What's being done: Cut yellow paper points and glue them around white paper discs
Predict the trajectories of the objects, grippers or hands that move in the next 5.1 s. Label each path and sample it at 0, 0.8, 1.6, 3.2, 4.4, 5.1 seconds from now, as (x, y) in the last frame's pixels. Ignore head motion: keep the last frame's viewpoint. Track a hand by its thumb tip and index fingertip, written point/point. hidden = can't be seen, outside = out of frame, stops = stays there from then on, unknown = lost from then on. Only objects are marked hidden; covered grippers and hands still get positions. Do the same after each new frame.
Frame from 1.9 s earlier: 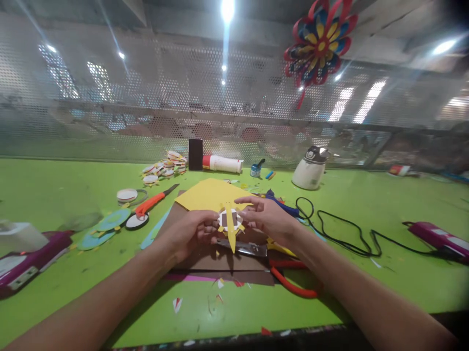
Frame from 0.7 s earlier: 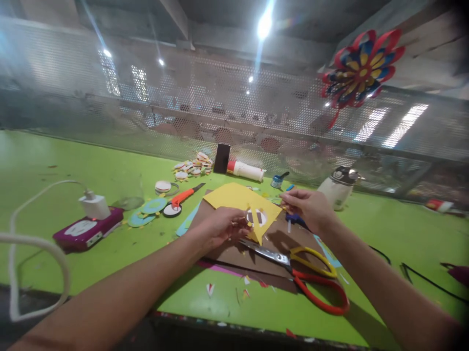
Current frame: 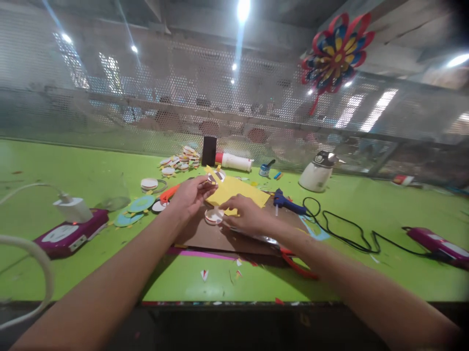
paper disc with yellow points and strip: (216, 177) (220, 181) hidden (228, 190) (225, 188) (232, 195)
white paper cup base with red band: (213, 216) (247, 213) (238, 223) (249, 201) (248, 199) (258, 193)
right hand: (225, 218)/(220, 214) (246, 205)/(251, 208) (240, 230)/(237, 209) (245, 203)/(247, 204) (244, 204)/(241, 188) (253, 202)/(258, 182)

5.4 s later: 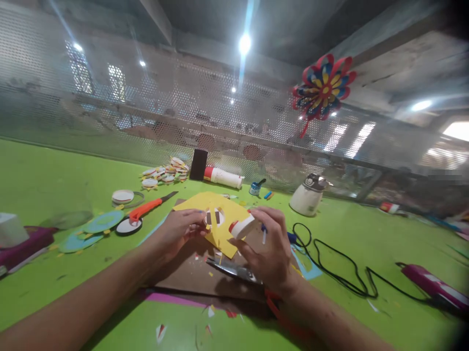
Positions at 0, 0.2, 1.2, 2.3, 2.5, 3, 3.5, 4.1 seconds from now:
paper disc with yellow points and strip: (214, 218) (214, 217) (217, 221) (207, 208) (207, 210) (207, 210) (207, 210) (212, 214)
white paper cup base with red band: (241, 226) (241, 225) (241, 221) (235, 232) (232, 232) (233, 234) (238, 223) (238, 225)
left hand: (210, 216)/(211, 220) (210, 217)/(209, 220) (214, 222)/(214, 225) (202, 207)/(202, 211) (203, 208)/(203, 210) (204, 209)/(203, 212) (205, 209)/(203, 212) (209, 216)/(208, 220)
right hand: (236, 236)/(250, 211) (235, 238)/(251, 211) (235, 231)/(245, 210) (230, 230)/(244, 229) (226, 236)/(238, 235) (237, 231)/(237, 219) (236, 232)/(235, 209) (235, 239)/(239, 211)

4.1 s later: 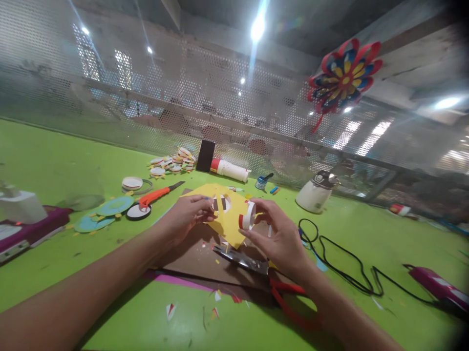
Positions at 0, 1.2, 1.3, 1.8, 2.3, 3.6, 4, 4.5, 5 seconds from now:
paper disc with yellow points and strip: (221, 204) (233, 219) (233, 218) (233, 219) (235, 223) (237, 221) (237, 221) (242, 230) (242, 232)
left hand: (218, 206)/(217, 209) (236, 220)/(232, 225) (236, 219)/(234, 225) (237, 220)/(235, 226) (237, 224)/(238, 227) (236, 226)/(239, 226) (242, 223)/(245, 223) (238, 217)/(241, 216) (238, 223)/(240, 220)
right hand: (244, 229)/(248, 202) (238, 230)/(249, 213) (238, 231)/(248, 215) (240, 229)/(250, 211) (241, 230)/(250, 212) (240, 229)/(253, 210) (240, 229)/(253, 210) (257, 208)/(254, 231) (250, 213)/(244, 218)

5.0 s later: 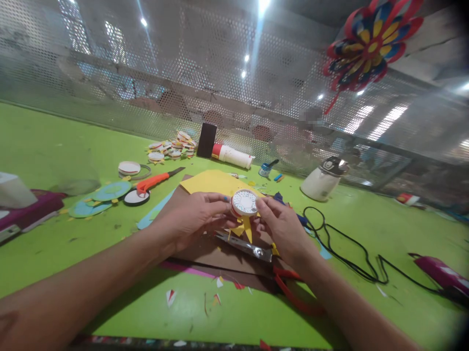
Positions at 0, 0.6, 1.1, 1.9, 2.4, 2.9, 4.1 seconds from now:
paper disc with yellow points and strip: (245, 219) (241, 221) (241, 222) (238, 227) (237, 226) (235, 229) (242, 219)
white paper cup base with red band: (245, 203) (243, 205) (243, 206) (240, 211) (239, 210) (238, 212) (237, 204)
left hand: (241, 210)/(243, 207) (240, 212)/(241, 212) (239, 211)/(240, 213) (238, 213)/(235, 214) (232, 215)/(232, 214) (235, 207)/(236, 216) (232, 205)/(243, 202)
right hand: (255, 200)/(247, 206) (250, 216)/(247, 212) (250, 216)/(245, 215) (246, 220)/(241, 226) (244, 223)/(238, 227) (242, 227)/(235, 229) (248, 221)/(243, 198)

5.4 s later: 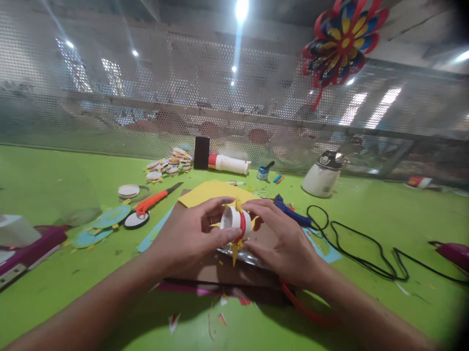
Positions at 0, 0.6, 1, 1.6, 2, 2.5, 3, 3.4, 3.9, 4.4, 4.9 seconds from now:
paper disc with yellow points and strip: (244, 225) (244, 227) (244, 227) (244, 228) (242, 229) (241, 231) (239, 232) (237, 234) (237, 233) (236, 232) (242, 227)
white paper cup base with red band: (232, 222) (231, 224) (230, 224) (231, 224) (230, 224) (234, 220) (234, 219) (234, 221) (234, 220) (232, 217) (239, 212)
left hand: (236, 233)/(237, 202) (233, 233)/(235, 204) (232, 234)/(234, 208) (234, 231)/(238, 210) (236, 227)/(238, 216) (241, 229)/(239, 210) (241, 226)/(241, 215) (242, 226)/(243, 218) (243, 224)/(242, 219) (243, 220)/(242, 212) (233, 214)/(226, 199)

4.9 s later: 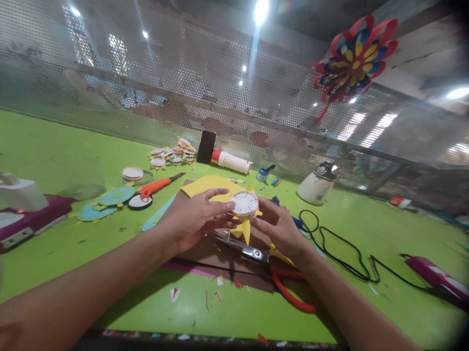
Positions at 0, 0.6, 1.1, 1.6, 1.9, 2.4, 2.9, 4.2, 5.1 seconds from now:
left hand: (240, 205)/(232, 191) (236, 207)/(232, 197) (234, 206)/(234, 197) (235, 206)/(234, 201) (235, 208)/(235, 202) (235, 210)/(236, 204) (237, 211)/(236, 200) (248, 222)/(246, 213) (244, 226)/(243, 196)
right hand: (250, 221)/(245, 196) (257, 212)/(252, 196) (254, 217)/(253, 198) (254, 218)/(253, 198) (254, 218)/(253, 197) (252, 218)/(251, 199) (260, 207)/(254, 198) (255, 206)/(250, 215) (261, 205)/(248, 219)

